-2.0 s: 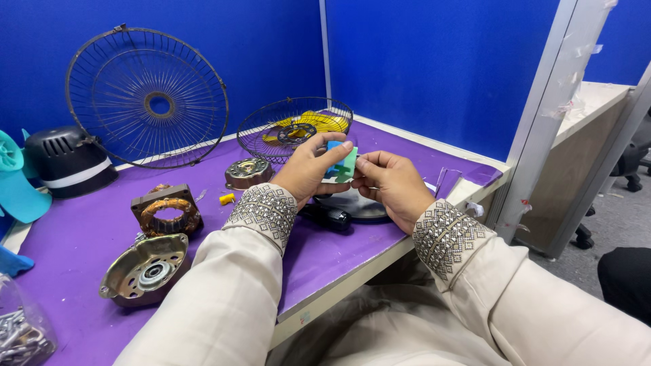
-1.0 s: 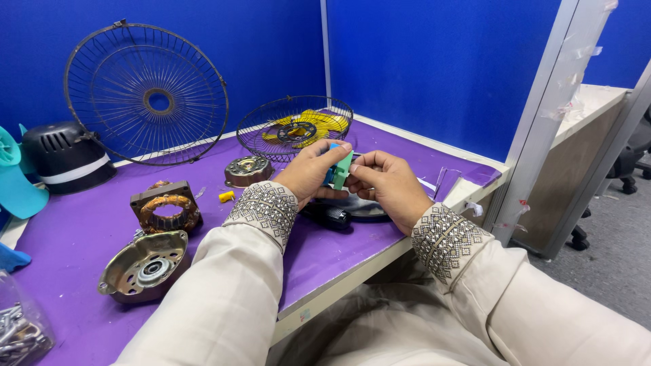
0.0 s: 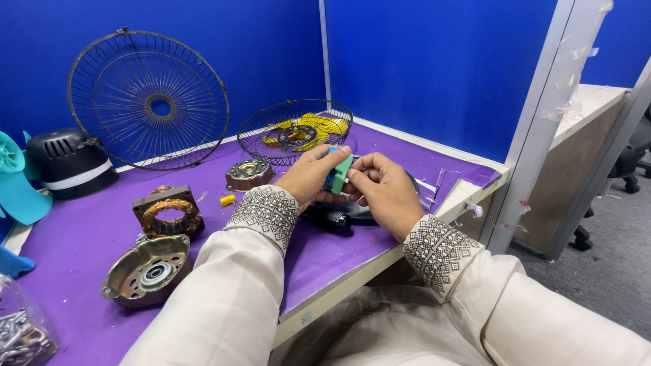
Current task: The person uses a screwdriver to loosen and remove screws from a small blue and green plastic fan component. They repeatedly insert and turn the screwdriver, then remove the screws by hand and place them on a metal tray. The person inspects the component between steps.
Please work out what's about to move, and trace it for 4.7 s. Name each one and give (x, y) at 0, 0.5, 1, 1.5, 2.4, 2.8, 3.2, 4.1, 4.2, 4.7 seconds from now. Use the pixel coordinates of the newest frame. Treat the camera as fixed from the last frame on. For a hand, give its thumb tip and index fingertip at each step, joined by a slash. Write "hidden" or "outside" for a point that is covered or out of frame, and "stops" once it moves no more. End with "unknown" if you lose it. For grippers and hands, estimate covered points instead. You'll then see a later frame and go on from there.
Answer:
left hand: (347, 148)/(352, 159) (349, 149)/(352, 162) (350, 146)/(349, 158) (352, 147)/(344, 159) (340, 140)/(343, 152) (348, 147)/(346, 153) (342, 147)/(351, 149) (332, 146)/(346, 160) stops
right hand: (350, 171)/(350, 172) (349, 173)/(351, 174) (361, 163)/(362, 162) (353, 172)/(355, 164) (355, 165)/(357, 173) (357, 168)/(356, 174) (358, 167)/(358, 172) (364, 162)/(359, 164) stops

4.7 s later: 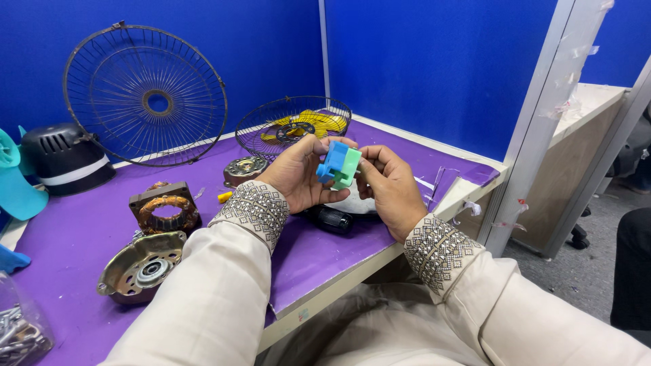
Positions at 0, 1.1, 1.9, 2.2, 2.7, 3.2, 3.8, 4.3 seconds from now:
left hand: (326, 146)/(353, 147) (327, 143)/(344, 155) (324, 144)/(338, 155) (326, 145)/(340, 155) (326, 145)/(350, 153) (323, 141)/(350, 151) (325, 128)/(350, 145) (337, 135)/(352, 151)
right hand: (360, 160)/(354, 160) (350, 166)/(351, 167) (348, 170)/(351, 170) (352, 166)/(349, 171) (357, 164)/(350, 178) (351, 167)/(348, 173) (354, 163)/(355, 165) (354, 167)/(356, 169)

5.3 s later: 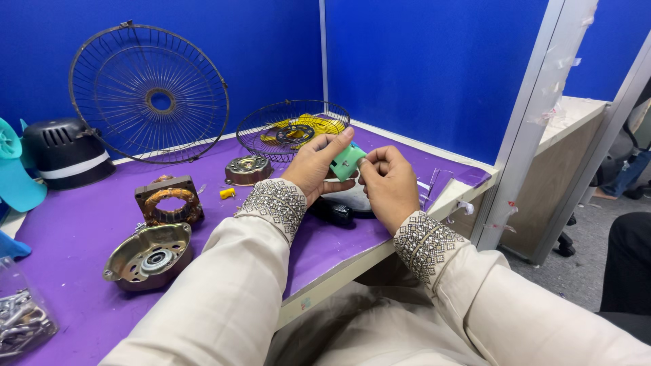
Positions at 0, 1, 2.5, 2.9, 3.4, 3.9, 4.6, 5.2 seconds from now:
blue and green plastic fan gearbox: (346, 162) (292, 139) (273, 145) (281, 138) (282, 135) (282, 136) (282, 133) (281, 131)
black-handled screwdriver: (325, 209) (313, 205) (335, 158) (336, 158) (326, 162) (328, 163) (327, 165) (326, 159)
left hand: (348, 130)/(349, 147) (287, 106)/(291, 119) (253, 132)/(263, 133) (274, 136)/(267, 129) (281, 135)/(271, 123) (284, 138)/(270, 119) (285, 128)/(269, 116) (278, 127)/(268, 113)
right hand: (361, 160)/(364, 163) (309, 223)/(307, 202) (350, 169)/(357, 157) (351, 167)/(358, 155) (346, 174)/(353, 157) (343, 175)/(351, 158) (337, 175)/(341, 164) (341, 165)/(339, 165)

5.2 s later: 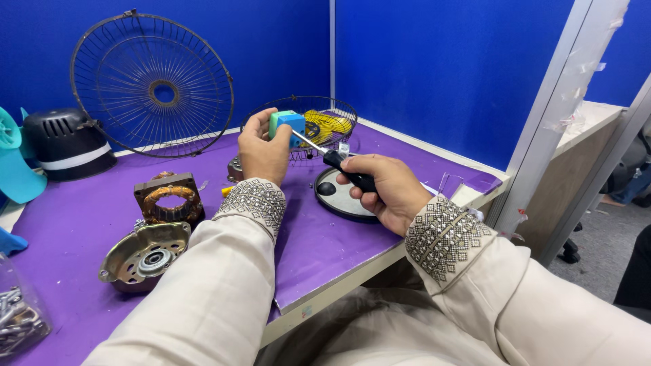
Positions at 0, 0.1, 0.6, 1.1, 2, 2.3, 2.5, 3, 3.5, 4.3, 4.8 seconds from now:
blue and green plastic fan gearbox: (288, 128) (288, 126) (292, 131) (289, 130) (288, 134) (319, 136) (334, 144) (330, 151) (334, 159) (323, 141) (286, 130)
black-handled screwdriver: (333, 159) (331, 158) (329, 168) (323, 171) (413, 144) (421, 156) (417, 155) (402, 151) (402, 151) (437, 124) (393, 134)
round metal tray: (362, 193) (362, 193) (362, 193) (362, 193) (362, 193) (362, 193) (362, 193) (343, 201) stops
left hand: (285, 124)/(275, 109) (285, 125)/(275, 109) (280, 116)/(280, 114) (273, 114)/(275, 113) (267, 109)/(276, 123) (317, 128)/(312, 120) (332, 141)/(328, 125) (322, 144)/(335, 128) (329, 145)/(346, 141) (317, 128)/(323, 129) (278, 113)/(284, 123)
right hand: (348, 165)/(346, 165) (344, 173)/(345, 165) (342, 174)/(339, 179) (336, 172)/(328, 184) (417, 157)/(422, 149) (421, 168)/(433, 151) (398, 165)/(410, 148) (381, 181)/(388, 170) (355, 160)/(357, 158) (445, 135)/(452, 123) (431, 122)/(423, 138)

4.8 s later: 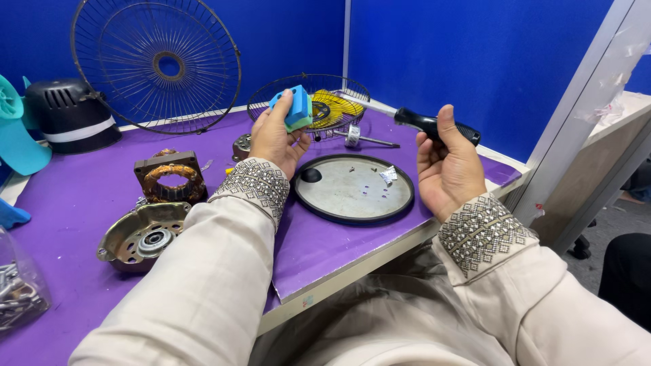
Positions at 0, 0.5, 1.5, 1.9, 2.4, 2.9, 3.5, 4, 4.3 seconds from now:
blue and green plastic fan gearbox: (294, 109) (281, 115) (274, 115) (277, 115) (286, 118) (279, 114) (276, 125) (276, 120) (274, 125)
black-handled screwdriver: (409, 118) (384, 138) (378, 137) (375, 135) (376, 132) (370, 129) (361, 139) (362, 134) (359, 139)
left hand: (286, 91)/(292, 102) (266, 97)/(280, 109) (282, 95)/(278, 105) (281, 92)/(281, 105) (297, 98)/(291, 103) (289, 94)/(280, 100) (258, 94)/(273, 112) (247, 95)/(272, 110) (245, 105)/(270, 115)
right hand: (452, 106)/(441, 124) (438, 114)/(416, 135) (428, 113)/(415, 126) (425, 114)/(418, 122) (426, 115)/(417, 123) (424, 114)/(412, 123) (398, 128)/(409, 123) stops

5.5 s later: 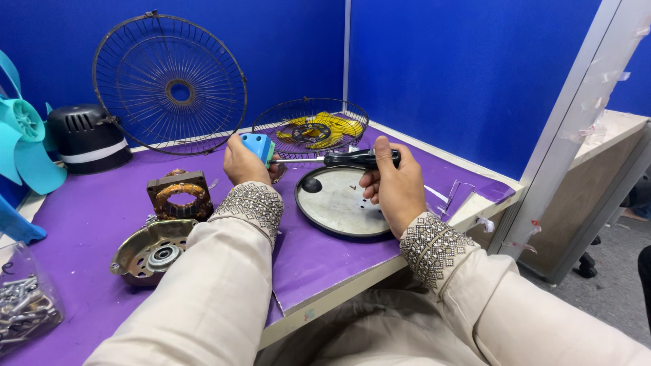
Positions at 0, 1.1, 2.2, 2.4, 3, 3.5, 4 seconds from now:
black-handled screwdriver: (337, 159) (325, 168) (325, 173) stops
left hand: (233, 134)/(253, 137) (218, 132)/(240, 131) stops
right hand: (379, 140)/(372, 152) (347, 171)/(349, 160) (343, 189)/(344, 170) (340, 192)/(343, 174) (339, 187)/(344, 173) stops

